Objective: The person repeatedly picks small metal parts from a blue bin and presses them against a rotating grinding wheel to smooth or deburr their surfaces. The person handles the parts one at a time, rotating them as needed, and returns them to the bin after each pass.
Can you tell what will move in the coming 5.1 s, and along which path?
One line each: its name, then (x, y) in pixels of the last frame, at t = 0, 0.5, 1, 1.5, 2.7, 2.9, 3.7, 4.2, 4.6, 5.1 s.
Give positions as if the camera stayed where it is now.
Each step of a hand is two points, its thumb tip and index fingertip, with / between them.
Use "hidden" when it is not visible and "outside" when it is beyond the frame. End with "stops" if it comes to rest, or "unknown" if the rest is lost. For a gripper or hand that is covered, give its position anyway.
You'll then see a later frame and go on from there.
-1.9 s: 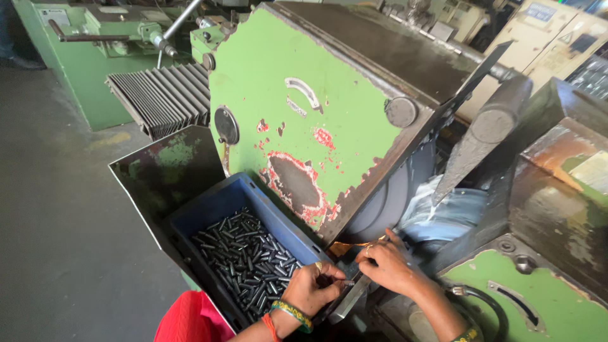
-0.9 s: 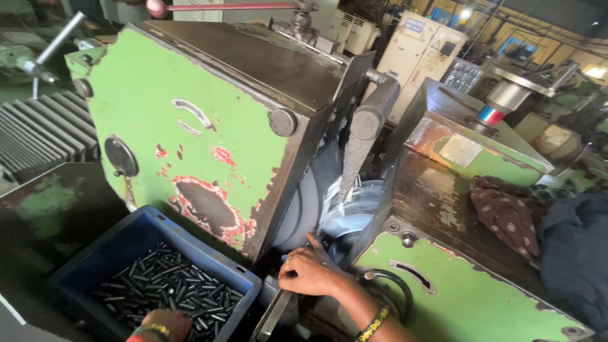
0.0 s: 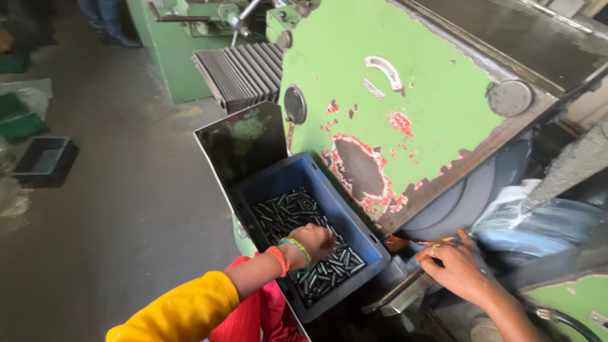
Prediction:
left hand: (329, 251)/(331, 246) (405, 268)/(411, 265) (332, 252)/(328, 243) (319, 253)/(320, 252) (308, 254)/(312, 246) (304, 252)/(309, 247) (402, 264)/(416, 258) (293, 267)/(297, 258) (318, 256)/(319, 249) (400, 276)/(401, 269)
right hand: (424, 259)/(420, 258) (420, 250)/(414, 249) (412, 263)/(409, 254) (418, 258)/(413, 252) (411, 267)/(409, 258) (415, 263)/(412, 256) (412, 268)/(413, 257) (414, 268)/(411, 258) (420, 261)/(416, 256) (416, 257)/(413, 255)

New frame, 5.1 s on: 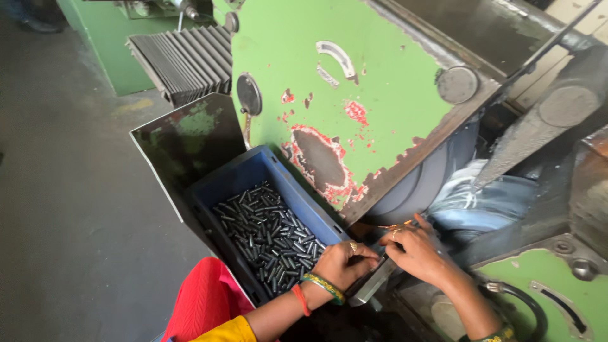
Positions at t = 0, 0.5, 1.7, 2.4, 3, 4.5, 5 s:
left hand: (371, 266)/(372, 259) (330, 242)/(333, 233) (378, 262)/(375, 248) (299, 250)/(302, 248) (331, 256)/(336, 245) (322, 248)/(324, 239) (373, 254)/(379, 249)
right hand: (386, 245)/(384, 242) (389, 258)/(389, 256) (387, 251)/(387, 243) (380, 256)/(376, 248) (387, 252)/(381, 246) (387, 250)/(384, 246) (382, 260)/(380, 245)

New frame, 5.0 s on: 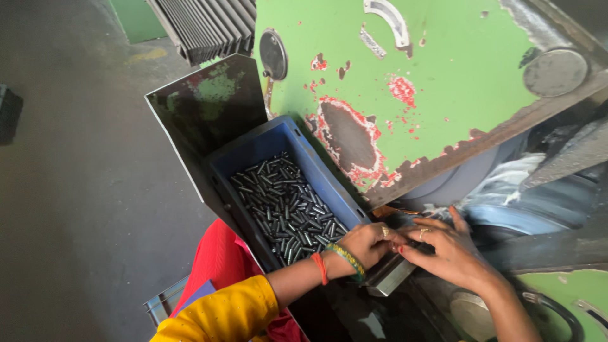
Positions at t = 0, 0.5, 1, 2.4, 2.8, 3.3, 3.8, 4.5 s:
left hand: (397, 247)/(404, 242) (318, 230)/(320, 228) (318, 238)/(327, 230) (348, 231)/(349, 217) (403, 247)/(412, 241) (291, 260)/(303, 250) (302, 262)/(303, 259) (384, 264)/(385, 241)
right hand: (404, 253)/(403, 236) (408, 247)/(403, 238) (409, 241)/(404, 236) (417, 235)/(409, 231) (407, 251)/(400, 234) (409, 242)/(403, 236) (408, 241)/(405, 236) (414, 240)/(408, 232)

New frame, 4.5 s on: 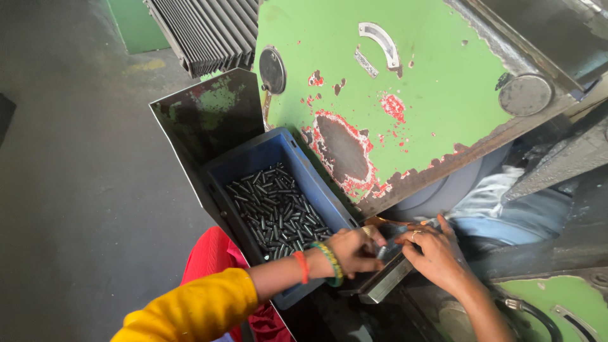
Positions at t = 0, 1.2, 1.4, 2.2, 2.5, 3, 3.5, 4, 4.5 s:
left hand: (376, 268)/(377, 247) (299, 233)/(301, 231) (305, 230)/(308, 223) (353, 228)/(356, 219) (302, 236)/(306, 233) (359, 250)/(369, 241) (391, 246)/(394, 240) (304, 227)/(310, 217) (302, 225)/(310, 218)

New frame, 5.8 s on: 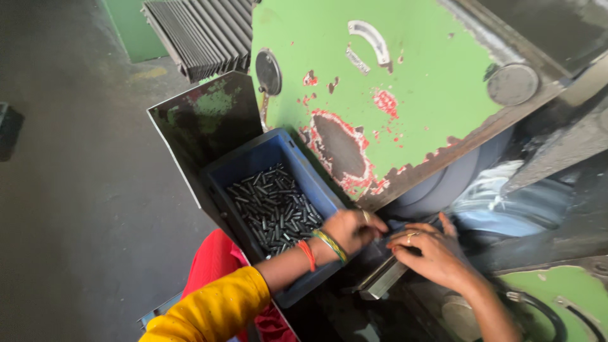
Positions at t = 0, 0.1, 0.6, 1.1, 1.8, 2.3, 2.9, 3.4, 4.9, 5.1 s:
left hand: (373, 234)/(383, 229) (347, 216)/(349, 211) (319, 242)/(334, 230) (312, 235)/(321, 228) (314, 215)/(316, 213) (383, 266)/(387, 257) (322, 223)/(324, 217) (329, 239)/(331, 230) (311, 230)/(313, 229) (317, 225)/(320, 220)
right hand: (397, 254)/(392, 247) (398, 251)/(391, 245) (402, 247)/(396, 242) (404, 244)/(399, 241) (406, 243)/(402, 239) (408, 238)/(404, 235) (400, 247)/(394, 240) (407, 246)/(403, 244) (403, 246)/(398, 239) (405, 243)/(402, 241)

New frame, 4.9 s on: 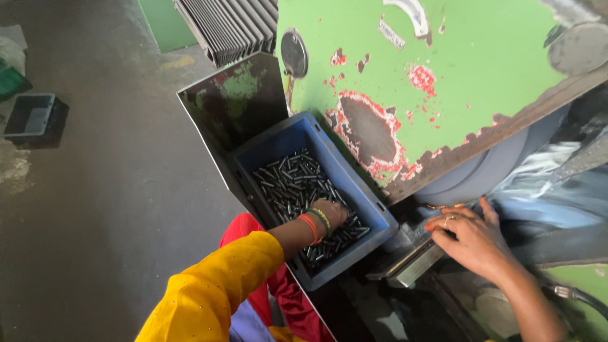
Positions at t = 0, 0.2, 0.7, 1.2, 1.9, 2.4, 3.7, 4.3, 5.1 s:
left hand: (337, 217)/(339, 216) (344, 212)/(347, 206) (417, 250)/(418, 244) (424, 236)/(436, 229) (323, 246)/(329, 241) (406, 244)/(405, 238) (334, 228)/(334, 222) (413, 254)/(419, 247) (335, 225)/(340, 219)

